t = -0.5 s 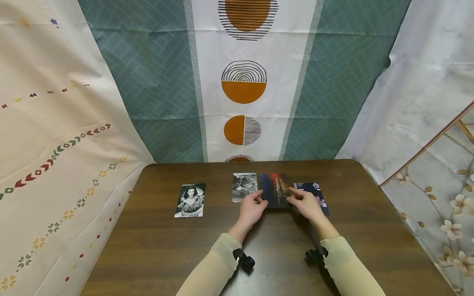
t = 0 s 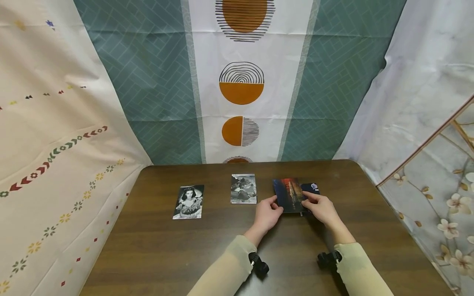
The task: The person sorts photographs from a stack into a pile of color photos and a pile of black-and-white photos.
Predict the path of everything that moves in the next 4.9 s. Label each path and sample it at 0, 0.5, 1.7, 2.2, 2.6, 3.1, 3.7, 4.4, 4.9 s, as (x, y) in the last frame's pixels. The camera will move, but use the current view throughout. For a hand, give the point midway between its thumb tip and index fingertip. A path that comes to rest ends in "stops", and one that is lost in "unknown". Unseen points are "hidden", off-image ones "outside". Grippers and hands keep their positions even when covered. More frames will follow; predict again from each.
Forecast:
dark red and blue color photo: (289, 195) (302, 196) (309, 198) stops
left hand: (278, 203) (291, 203) (298, 205) stops
right hand: (301, 198) (315, 198) (322, 199) stops

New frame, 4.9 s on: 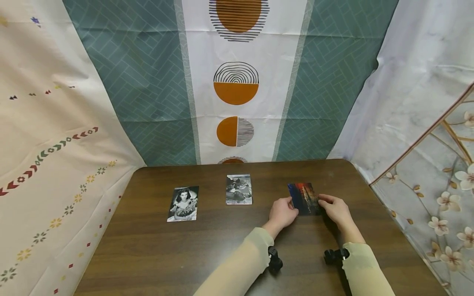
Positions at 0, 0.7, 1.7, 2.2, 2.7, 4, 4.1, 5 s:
left hand: (293, 204) (275, 200) (235, 198) (226, 197) (223, 195) (226, 193) stops
right hand: (318, 198) (304, 194) (271, 192) (258, 193) (252, 191) stops

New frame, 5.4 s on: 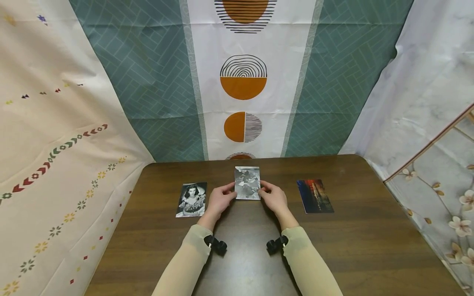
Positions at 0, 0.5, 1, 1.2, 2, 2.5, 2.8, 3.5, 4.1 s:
black-and-white scene photo: (247, 183) (248, 183) (247, 183) (246, 183) (238, 188) (225, 188) (213, 190) (193, 194) (189, 196)
left hand: (234, 189) (234, 189) (234, 189) (233, 189) (223, 194) (211, 194) (198, 196) (177, 201) (174, 203)
right hand: (258, 186) (257, 186) (258, 186) (257, 187) (248, 193) (235, 193) (224, 195) (204, 199) (199, 199)

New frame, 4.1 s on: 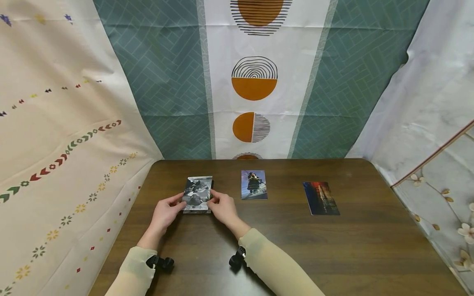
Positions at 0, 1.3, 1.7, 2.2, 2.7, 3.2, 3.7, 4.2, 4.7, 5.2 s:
left hand: (182, 199) (184, 202) (184, 203) (185, 203) (184, 203) (184, 203) (185, 199) (212, 192) (241, 189) (239, 190)
right hand: (207, 197) (208, 201) (208, 201) (209, 202) (209, 202) (209, 200) (215, 200) (247, 190) (265, 188) (264, 187)

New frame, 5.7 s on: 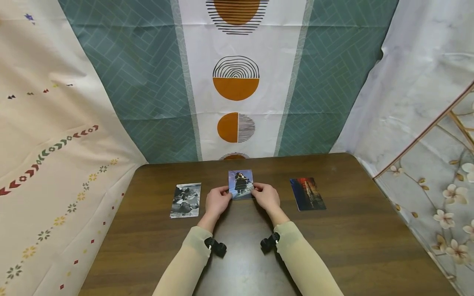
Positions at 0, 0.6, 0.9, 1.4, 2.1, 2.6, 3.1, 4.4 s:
purple color photo with dark figure: (241, 184) (242, 184) (241, 184) (240, 184) (241, 182) (241, 182) (247, 187) (295, 192)
left hand: (227, 191) (228, 191) (228, 191) (227, 190) (227, 188) (228, 188) (235, 190) (283, 196)
right hand: (250, 187) (251, 187) (250, 187) (249, 187) (250, 186) (251, 184) (256, 189) (305, 195)

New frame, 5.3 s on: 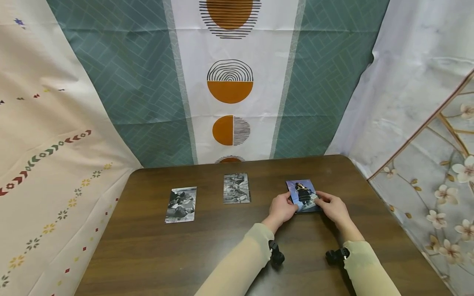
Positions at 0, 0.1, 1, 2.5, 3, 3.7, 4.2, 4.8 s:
left hand: (292, 199) (292, 200) (293, 202) (289, 200) (268, 196) (228, 192) (223, 192) (224, 193)
right hand: (314, 196) (314, 197) (314, 198) (308, 192) (285, 188) (250, 191) (245, 191) (245, 192)

